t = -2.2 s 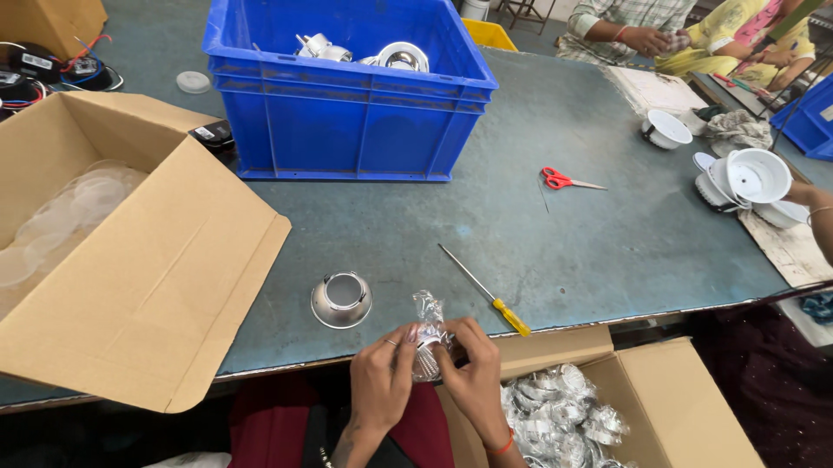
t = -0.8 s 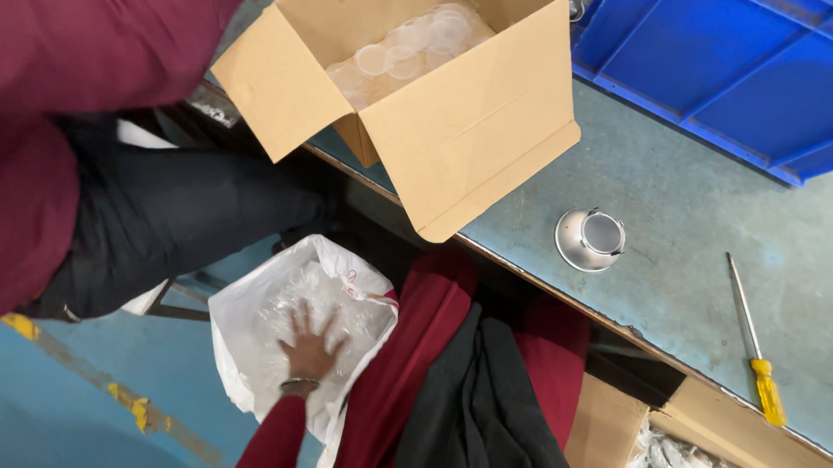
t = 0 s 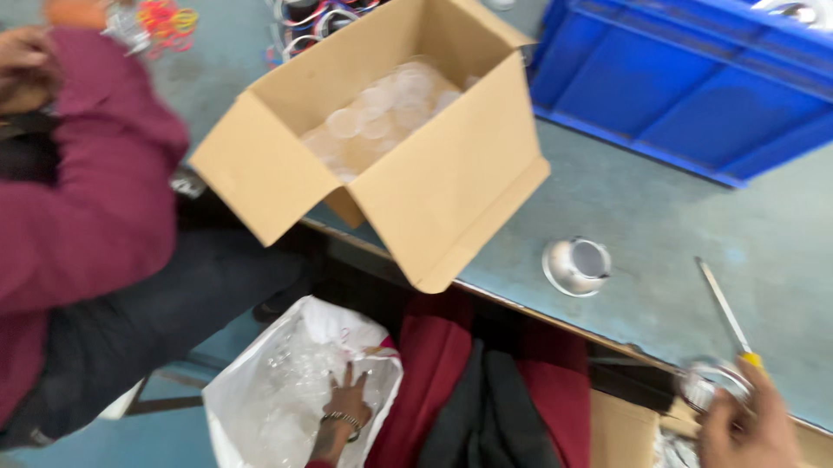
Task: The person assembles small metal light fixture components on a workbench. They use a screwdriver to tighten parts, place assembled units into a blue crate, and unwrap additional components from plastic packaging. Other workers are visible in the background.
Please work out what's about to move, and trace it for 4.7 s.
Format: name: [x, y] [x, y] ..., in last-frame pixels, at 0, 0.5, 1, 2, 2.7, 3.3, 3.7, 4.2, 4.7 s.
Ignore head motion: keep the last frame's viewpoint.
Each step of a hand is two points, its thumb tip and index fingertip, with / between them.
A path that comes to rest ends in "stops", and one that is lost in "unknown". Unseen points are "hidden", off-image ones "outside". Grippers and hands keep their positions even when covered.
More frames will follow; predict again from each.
silver cone-shaped reflector: [577, 266] [577, 266] [587, 273] [584, 279] [585, 278] [586, 279] [585, 280] [584, 279] [595, 281]
round chrome and black fixture insert: [713, 386] [685, 314] [689, 325] [705, 321] [705, 321] [705, 321] [705, 321] [705, 321] [696, 316]
left hand: [365, 407]/[365, 370] [386, 403]/[387, 380] [615, 300]/[584, 236] [586, 295]/[585, 242] [585, 298]/[581, 244] [587, 299]/[581, 249] [600, 303]/[580, 250] [599, 304]/[579, 251] [605, 310]/[595, 247]
right hand: [728, 389]/[746, 368] [671, 335]/[686, 314] [658, 332]/[704, 323] [588, 292]/[586, 274] [582, 292]/[585, 278] [587, 301]/[593, 286] [596, 308]/[609, 292] [606, 305]/[622, 294] [671, 325]/[733, 292]

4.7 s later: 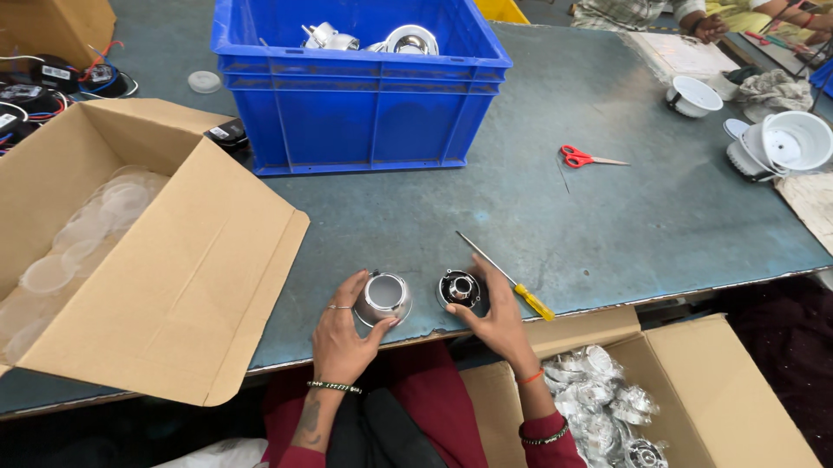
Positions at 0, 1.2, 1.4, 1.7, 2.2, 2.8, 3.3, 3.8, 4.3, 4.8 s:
silver cone-shaped reflector: [384, 299] [390, 323] [392, 318] [390, 314] [383, 312] stops
round chrome and black fixture insert: [459, 290] [394, 297] [394, 292] [393, 286] [388, 286] stops
yellow-handled screwdriver: [508, 277] [508, 277] [508, 277] [508, 277] [508, 277] [504, 286] [537, 271] [520, 322] [471, 302] [421, 278]
left hand: [396, 321]/[361, 274] [413, 316]/[379, 274] [411, 311]/[379, 269] [412, 306]/[376, 265] [411, 306]/[373, 267] stops
right hand: [451, 304]/[477, 258] [403, 323]/[399, 274] [400, 321]/[403, 275] [400, 321]/[404, 266] [403, 321]/[404, 271] [509, 298]/[511, 284] [525, 268]/[514, 260] [527, 332]/[507, 308] [470, 332]/[461, 293] [452, 318]/[422, 270]

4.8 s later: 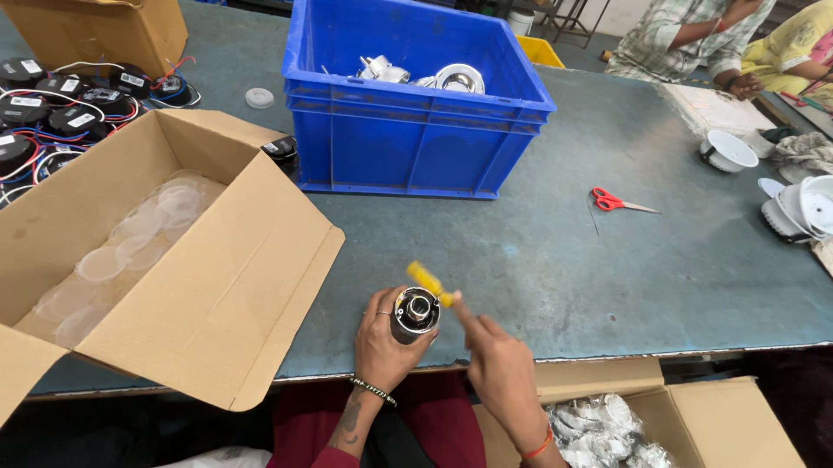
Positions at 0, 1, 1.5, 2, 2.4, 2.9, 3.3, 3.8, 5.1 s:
silver cone-shaped reflector: [407, 333] [417, 333] [414, 331] [405, 330] [403, 332] [428, 356] [426, 384] [451, 413] [463, 411]
round chrome and black fixture insert: [416, 309] [421, 311] [420, 309] [418, 310] [416, 310] [425, 323] [424, 345] [449, 370] [460, 361]
yellow-handled screwdriver: [454, 304] [459, 320] [490, 304] stops
left hand: [434, 330]/[404, 288] [436, 337]/[411, 291] [437, 336]/[411, 289] [425, 339]/[409, 287] [427, 338]/[408, 287] [395, 320]/[416, 303] [372, 361]/[393, 337] [412, 396]/[422, 363] [449, 415]/[454, 367]
right hand: [481, 347]/[456, 296] [492, 348]/[474, 313] [464, 319]/[462, 295] [408, 349]/[423, 322] [410, 345]/[420, 318] [440, 364]/[434, 311] [452, 400]/[441, 333] [535, 392]/[464, 364] [531, 373]/[486, 368]

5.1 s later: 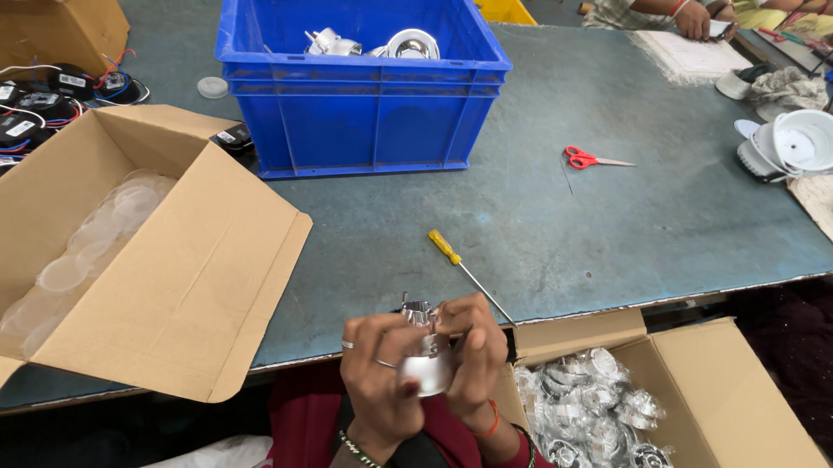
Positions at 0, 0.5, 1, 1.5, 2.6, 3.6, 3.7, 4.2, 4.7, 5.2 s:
silver cone-shaped reflector: [424, 372] [413, 370] [420, 380] [418, 360] [439, 39] hidden hidden hidden hidden hidden
plastic-wrapped white round component: hidden hidden hidden hidden hidden outside outside outside outside [474, 344]
left hand: [403, 375]/[415, 332] [378, 375]/[390, 328] [397, 389]/[403, 339] [378, 359]/[390, 310] [340, 280]/[336, 289] unknown
right hand: [489, 329]/[450, 330] [474, 334]/[432, 316] [478, 351]/[437, 333] [470, 312]/[441, 314] [440, 25]/[443, 25] outside outside outside outside [492, 339]/[489, 330]

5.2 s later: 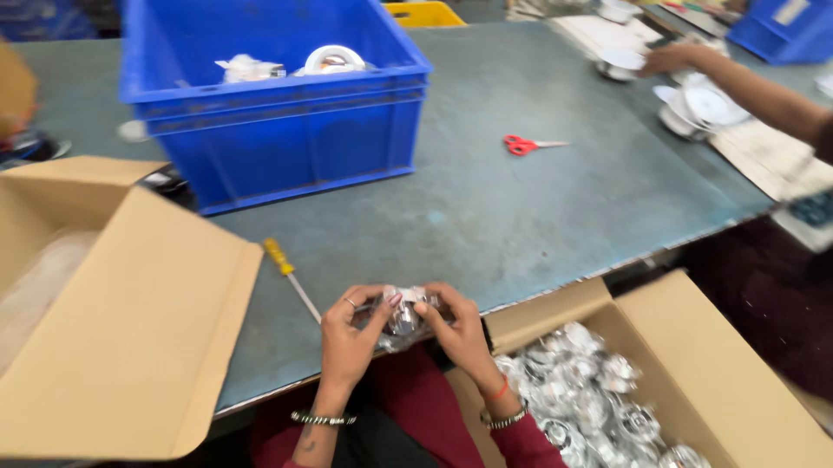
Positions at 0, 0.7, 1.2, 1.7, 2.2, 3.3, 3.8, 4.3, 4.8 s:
yellow-handled screwdriver: [294, 282] [294, 282] [294, 282] [289, 200] [354, 274] [513, 360] [546, 332] [406, 318] [460, 305]
plastic-wrapped white round component: [404, 313] [344, 323] [217, 306] [243, 305] [329, 280] [319, 278] [299, 263] [265, 253] [265, 253]
plastic-wrapped white round component: hidden hidden hidden hidden hidden hidden [542, 311] [359, 295] [362, 293]
left hand: [394, 296]/[393, 285] [344, 322]/[335, 307] [239, 334]/[223, 323] [276, 314]/[233, 295] [357, 298]/[310, 257] [338, 299]/[295, 269] [330, 299]/[325, 272] [374, 325]/[368, 268] [374, 317]/[318, 260]
right hand: [418, 304]/[414, 295] [370, 312]/[367, 304] [298, 250]/[300, 240] [292, 201]/[282, 184] [349, 245]/[372, 276] [494, 364]/[507, 358] [527, 333]/[545, 323] [389, 323]/[364, 283] [531, 289]/[494, 314]

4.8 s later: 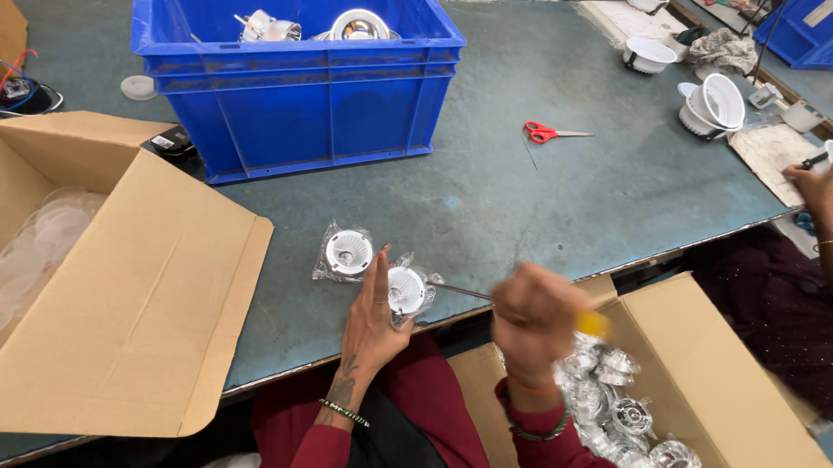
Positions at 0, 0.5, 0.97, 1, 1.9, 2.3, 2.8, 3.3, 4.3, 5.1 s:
yellow-handled screwdriver: [514, 304] [578, 304] [519, 355] [512, 356] [481, 295] [532, 297] [520, 285] [572, 306] [607, 374] [565, 299]
plastic-wrapped white round component: [405, 289] [393, 291] [346, 270] stops
plastic-wrapped chrome round component: hidden hidden hidden hidden [428, 294] [421, 280] [426, 279] [423, 272] [401, 227] [401, 227]
plastic-wrapped chrome and black component: hidden hidden hidden hidden hidden hidden hidden hidden [592, 369] [430, 288]
left hand: [415, 312]/[377, 249] [409, 309]/[394, 260] [393, 299]/[395, 282] [395, 300]/[395, 281] [447, 326]/[418, 258] [426, 314]/[404, 249] [424, 310]/[412, 256] [428, 301]/[403, 254] [426, 303]/[424, 274] [437, 310]/[423, 274]
right hand: [587, 298]/[542, 320] [572, 278]/[561, 302] [505, 359]/[517, 339] [499, 359]/[511, 337] [442, 279]/[448, 267] [566, 287]/[547, 318] [517, 280]/[500, 288] [586, 293]/[565, 318] [584, 366]/[597, 379] [574, 279]/[551, 308]

